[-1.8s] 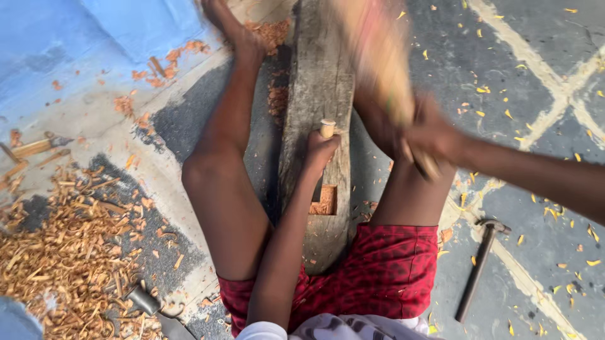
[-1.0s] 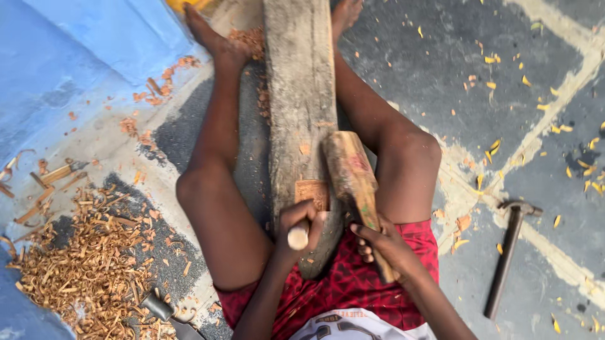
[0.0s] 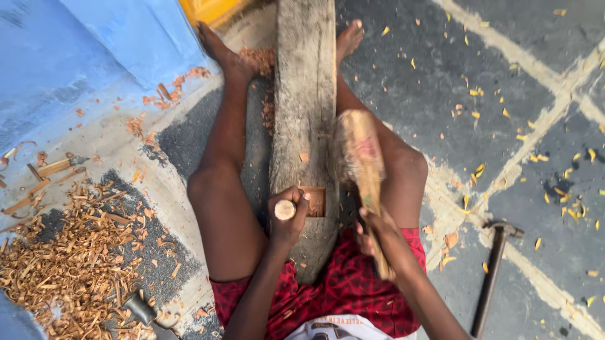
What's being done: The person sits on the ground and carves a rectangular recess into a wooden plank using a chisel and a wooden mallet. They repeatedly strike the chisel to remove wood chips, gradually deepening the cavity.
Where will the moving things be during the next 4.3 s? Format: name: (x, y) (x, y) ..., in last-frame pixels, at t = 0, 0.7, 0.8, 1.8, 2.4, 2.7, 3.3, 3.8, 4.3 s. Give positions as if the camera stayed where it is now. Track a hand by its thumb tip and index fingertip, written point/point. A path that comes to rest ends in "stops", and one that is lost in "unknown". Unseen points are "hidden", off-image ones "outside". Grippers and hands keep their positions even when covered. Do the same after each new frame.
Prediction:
wooden mallet: (366, 179) (358, 214) (422, 183) (430, 212) (407, 242) (405, 240) stops
wooden-handled chisel: (291, 206) (311, 189) (316, 184) (308, 172) (274, 226) (315, 202) (260, 193) (258, 183) (164, 144)
left hand: (309, 195)/(301, 208) (330, 187)/(330, 183) (332, 177)/(328, 178) (331, 148)/(322, 157) (298, 211)/(282, 225) (316, 202)/(322, 192) (288, 213)/(295, 208) (287, 198)/(295, 197) (210, 129)/(210, 111)
right hand: (365, 213)/(363, 208) (364, 283)/(365, 265) (413, 253)/(411, 237) (405, 267)/(410, 268) (380, 283)/(389, 281) (377, 285)/(385, 284) (373, 284)/(383, 289) (372, 283)/(382, 287) (371, 285)/(379, 285)

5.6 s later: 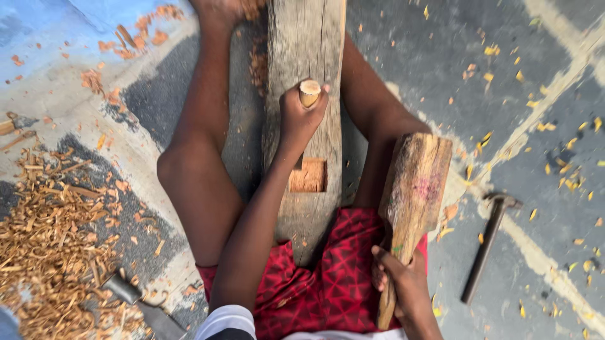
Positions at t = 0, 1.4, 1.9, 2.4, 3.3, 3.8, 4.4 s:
wooden mallet: (411, 210) (373, 36) (404, 15) outside (413, 26) (403, 15) outside
right hand: (375, 253)/(385, 258) (383, 105)/(386, 59) (390, 80)/(401, 17) (401, 45)/(433, 2) (420, 94)/(419, 64) (406, 93)/(400, 62) (394, 30)/outside

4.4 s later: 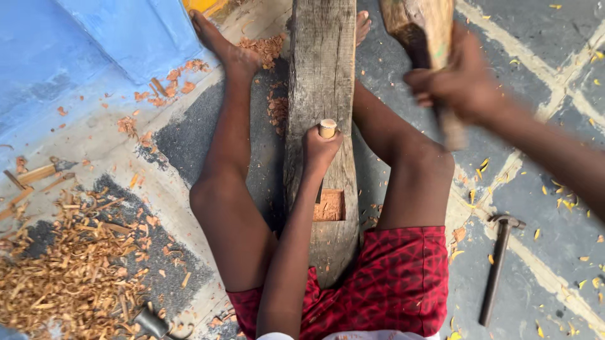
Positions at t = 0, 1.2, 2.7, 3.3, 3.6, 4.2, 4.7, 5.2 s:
wooden mallet: (427, 33) (378, 120) (432, 45) (377, 105) outside outside (390, 159) (366, 176)
wooden-handled chisel: (322, 159) (320, 161) (320, 161) (321, 164) (320, 161) (323, 163) (321, 164) (315, 187)
left hand: (340, 132)/(334, 132) (339, 137)/(336, 136) (340, 135)/(332, 138) (338, 134)/(336, 134) (336, 135)/(333, 140) (345, 136)/(338, 138) (338, 138)/(335, 147) (331, 172)/(323, 178)
right hand: (409, 82)/(417, 44) (383, 162)/(375, 120) (413, 75)/(440, 52) (390, 142)/(387, 113) (454, 50)/(451, 27) (278, 55)/(283, 11) (398, 197)/(400, 183) (378, 214)/(384, 184)

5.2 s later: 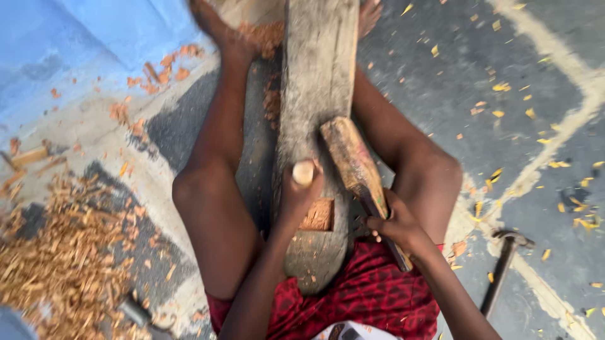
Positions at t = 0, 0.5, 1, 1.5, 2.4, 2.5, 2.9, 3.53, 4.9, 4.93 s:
wooden mallet: (359, 178) (352, 182) (350, 180) (347, 180) (344, 182) (343, 181) (343, 180) (344, 179) (420, 180) (378, 194)
wooden-handled chisel: (302, 187) (296, 166) (308, 200) (296, 188) (256, 142) (265, 165) (273, 202) (294, 198) (308, 191) (309, 192)
left hand: (321, 172)/(312, 178) (311, 140)/(304, 143) (324, 176)/(319, 175) (306, 165)/(295, 163) (267, 112)/(254, 120) (269, 140)/(264, 143) (284, 191)/(274, 193) (317, 181)/(301, 194) (323, 178)/(318, 176) (321, 178)/(316, 167)
right hand: (368, 220)/(378, 187) (357, 221)/(360, 206) (358, 220)/(359, 206) (354, 222)/(358, 205) (349, 225)/(358, 208) (346, 225)/(357, 209) (345, 223)/(355, 205) (347, 223)/(350, 203) (371, 283)/(369, 264) (365, 286)/(361, 263)

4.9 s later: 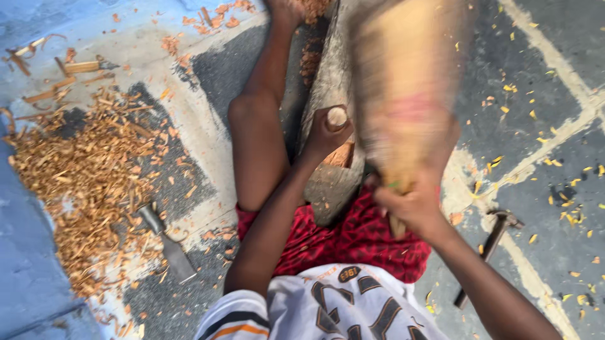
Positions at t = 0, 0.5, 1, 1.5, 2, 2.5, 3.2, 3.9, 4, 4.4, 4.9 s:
wooden mallet: (406, 109) (543, 104) (553, 189) (458, 114) (510, 140) (516, 150) (523, 162) (439, 174) (436, 177) (431, 180) (431, 177)
wooden-handled chisel: (335, 130) (333, 120) (338, 123) (346, 122) (345, 127) (353, 121) (348, 136) (296, 152) (284, 142) (326, 124) (338, 119)
left hand: (348, 118)/(345, 109) (354, 106)/(345, 98) (361, 114)/(357, 110) (365, 116)/(356, 104) (362, 119)/(355, 115) (371, 115)/(364, 106) (370, 115)/(353, 127) (306, 146)/(303, 150) (292, 129)/(287, 141) (343, 111)/(331, 120) (356, 101)/(346, 91)
right hand: (381, 191)/(380, 173) (477, 145)/(482, 140) (509, 160)/(506, 145) (435, 178)/(427, 171) (434, 161)/(439, 148) (476, 172)/(472, 159) (450, 225)/(463, 213) (399, 218)/(406, 221) (397, 218)/(404, 221) (392, 219)/(400, 223) (390, 217)/(399, 220)

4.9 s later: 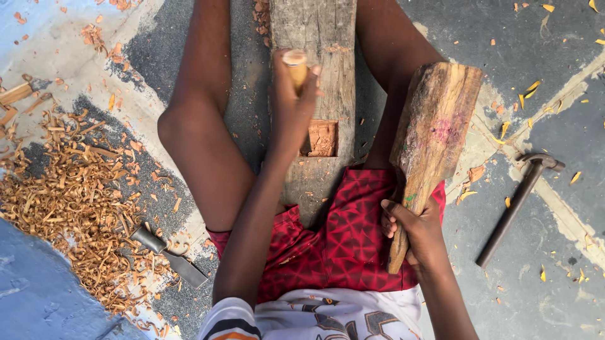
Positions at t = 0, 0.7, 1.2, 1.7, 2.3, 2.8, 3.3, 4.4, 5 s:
wooden mallet: (432, 146) (430, 147) (432, 147) (426, 152) (429, 149) (427, 149) (427, 150) outside outside
wooden-handled chisel: (301, 96) (289, 81) (300, 79) (320, 68) (319, 70) (322, 81) (313, 70) (321, 74) (327, 67)
left hand: (317, 66)/(302, 54) (299, 56)/(287, 41) (315, 54)/(318, 60) (343, 36)/(336, 46) (338, 33)/(335, 36) (348, 57)/(332, 37) (339, 45)/(329, 47) (342, 49)/(335, 37) (347, 44)/(341, 35)
right hand: (385, 204)/(396, 205) (385, 206)/(395, 206) (386, 205)/(395, 207) (383, 205)/(394, 202) (389, 204)/(400, 202) (385, 204)/(396, 201) (385, 205)/(397, 202) (402, 46)/(409, 23) (419, 45)/(426, 26)

